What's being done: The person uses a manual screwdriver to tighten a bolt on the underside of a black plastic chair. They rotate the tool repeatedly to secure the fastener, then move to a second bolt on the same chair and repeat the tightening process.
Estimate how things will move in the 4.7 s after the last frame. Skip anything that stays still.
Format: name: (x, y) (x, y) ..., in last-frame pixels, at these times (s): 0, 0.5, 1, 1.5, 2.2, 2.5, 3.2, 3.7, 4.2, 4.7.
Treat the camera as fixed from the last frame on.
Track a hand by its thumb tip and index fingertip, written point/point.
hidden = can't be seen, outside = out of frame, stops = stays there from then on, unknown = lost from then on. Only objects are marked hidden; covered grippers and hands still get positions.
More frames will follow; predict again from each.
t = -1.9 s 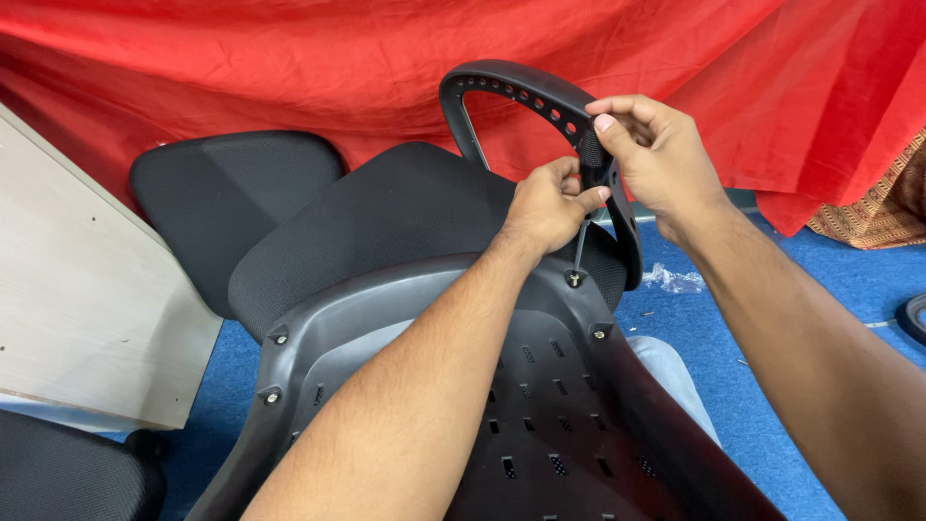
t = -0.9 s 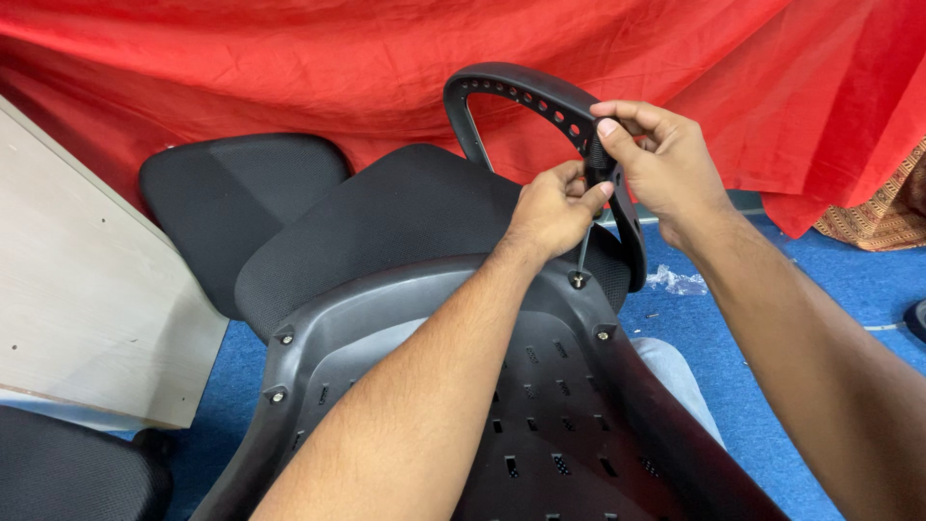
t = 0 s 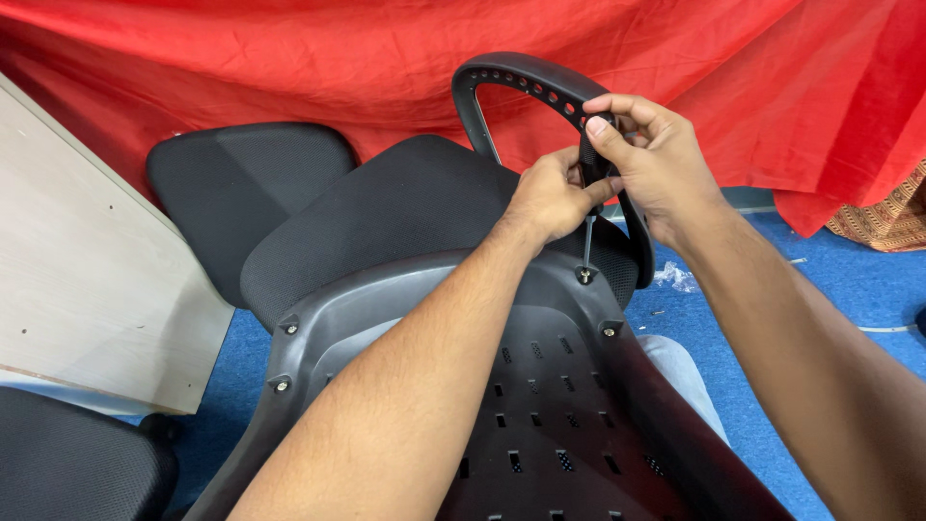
left hand: (626, 186)/(607, 179) (618, 191)/(592, 181) (621, 190)/(595, 177) (617, 194)/(583, 186) (612, 195)/(596, 178) (615, 196)/(591, 177) (615, 194)/(594, 179) (609, 196)/(586, 192) (617, 193)/(596, 185) (612, 193)/(585, 195)
right hand: (591, 127)/(585, 113) (608, 120)/(589, 106) (592, 125)/(584, 111) (606, 115)/(591, 108) (595, 123)/(589, 108) (597, 118)/(585, 93) (591, 125)/(586, 107) (605, 120)/(588, 105) (590, 115)/(581, 103) (605, 113)/(593, 103)

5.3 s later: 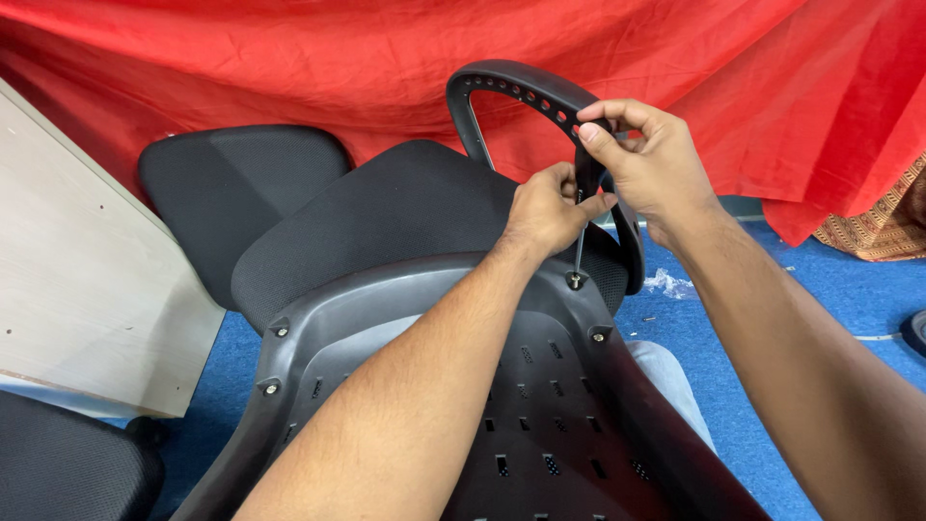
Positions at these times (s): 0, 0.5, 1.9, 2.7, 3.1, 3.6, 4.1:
left hand: (614, 205)/(581, 201) (610, 199)/(583, 191) (621, 192)/(586, 178) (609, 180)/(592, 155) (621, 187)/(585, 170) (614, 178)/(594, 165) (611, 179)/(587, 155)
right hand: (584, 134)/(581, 120) (594, 132)/(581, 120) (588, 132)/(588, 118) (605, 125)/(594, 113) (590, 129)/(591, 115) (591, 127)/(578, 113) (602, 119)/(589, 112)

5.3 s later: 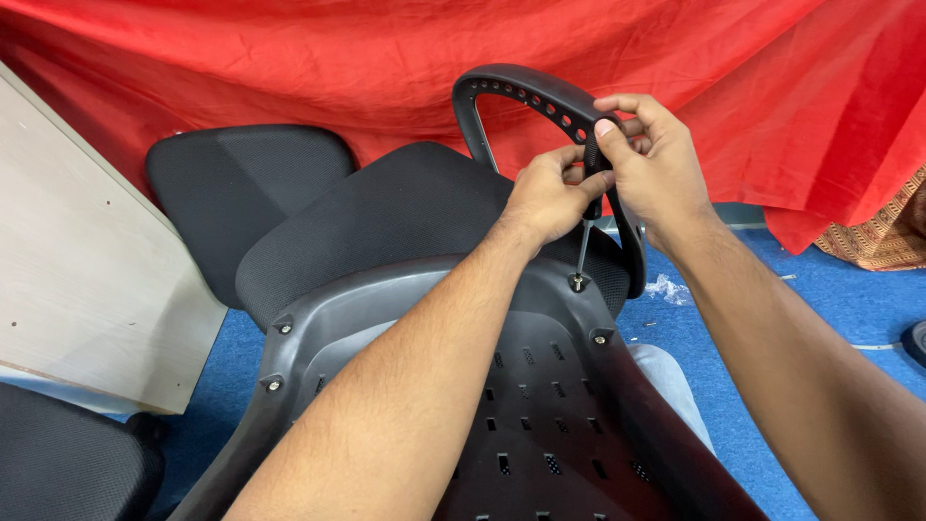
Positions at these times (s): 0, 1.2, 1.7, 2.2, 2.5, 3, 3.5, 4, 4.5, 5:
left hand: (615, 176)/(598, 158) (615, 174)/(604, 147) (631, 180)/(604, 160) (629, 178)/(616, 161) (630, 184)/(605, 163) (632, 193)/(610, 175) (629, 191)/(593, 167) (629, 196)/(598, 173) (622, 190)/(595, 169) (621, 190)/(606, 174)
right hand: (599, 127)/(595, 107) (607, 130)/(603, 115) (606, 131)/(609, 114) (615, 128)/(606, 112) (621, 130)/(612, 118) (611, 137)/(609, 122) (611, 135)/(607, 119) (592, 139)/(595, 121) stops

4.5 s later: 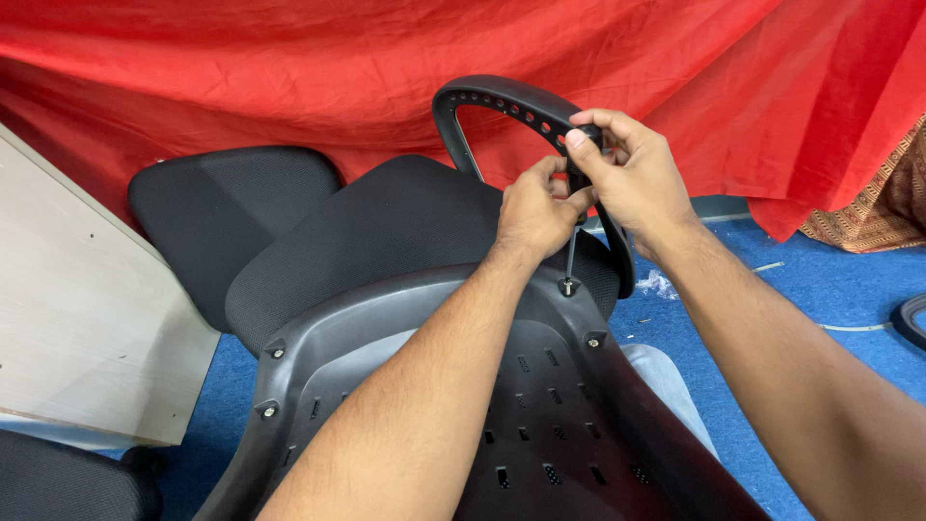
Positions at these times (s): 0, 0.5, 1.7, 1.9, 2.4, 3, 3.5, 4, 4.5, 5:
left hand: (600, 192)/(573, 171) (598, 191)/(584, 176) (606, 194)/(591, 181) (598, 195)/(592, 179) (607, 197)/(573, 186) (600, 192)/(591, 174) (604, 202)/(574, 183) (601, 195)/(585, 173) (601, 194)/(577, 169) (600, 200)/(575, 179)

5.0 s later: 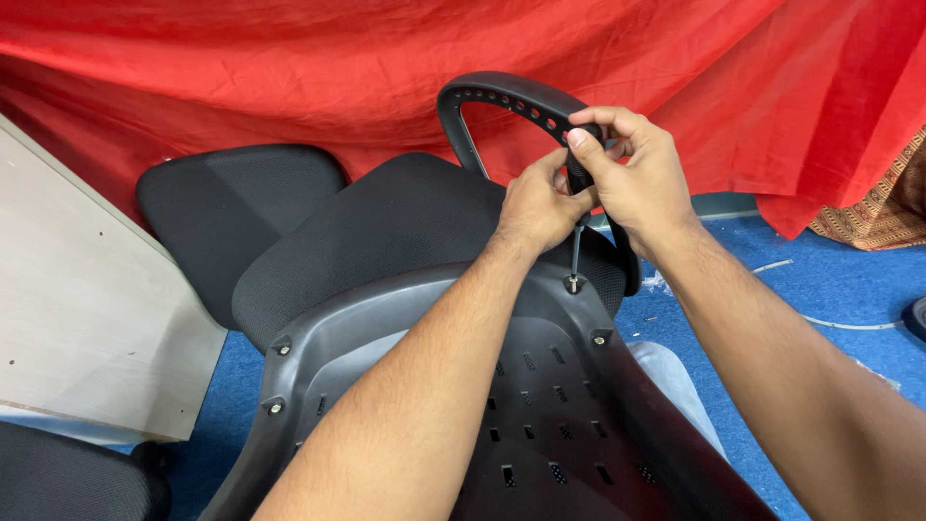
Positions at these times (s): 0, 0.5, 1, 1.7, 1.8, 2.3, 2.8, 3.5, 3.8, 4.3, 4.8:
left hand: (608, 197)/(583, 175) (604, 186)/(595, 163) (617, 192)/(591, 169) (609, 182)/(600, 160) (606, 184)/(595, 157) (616, 189)/(588, 173) (613, 181)/(600, 165) (616, 188)/(583, 169) (612, 186)/(590, 175) (606, 184)/(579, 167) (607, 189)/(569, 178)
right hand: (574, 140)/(570, 125) (600, 130)/(595, 117) (588, 139)/(594, 122) (602, 129)/(596, 115) (605, 130)/(598, 118) (587, 133)/(591, 122) (592, 131)/(587, 109) (581, 137)/(583, 119) (584, 136)/(577, 120) (592, 130)/(581, 117) (569, 141)/(571, 118)

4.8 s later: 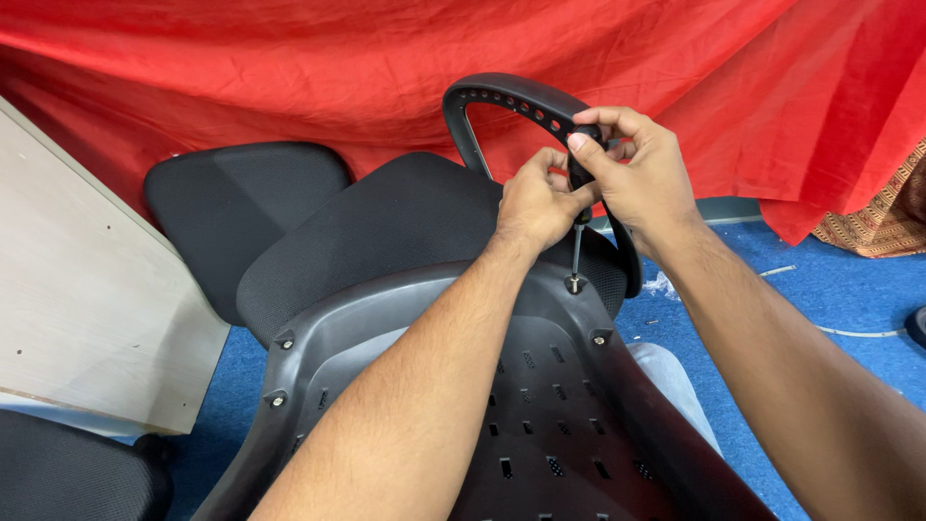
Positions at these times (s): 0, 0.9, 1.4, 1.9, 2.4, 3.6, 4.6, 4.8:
left hand: (610, 190)/(572, 179) (605, 183)/(577, 171) (607, 178)/(594, 172) (607, 185)/(578, 166) (603, 184)/(593, 177) (608, 176)/(594, 153) (603, 182)/(590, 162) (603, 185)/(578, 161)
right hand: (572, 142)/(574, 120) (572, 135)/(573, 119) (582, 130)/(570, 115) (578, 131)/(575, 119) (573, 140)/(565, 123) (584, 123)/(574, 111) (583, 127)/(570, 109) (589, 129)/(580, 118)

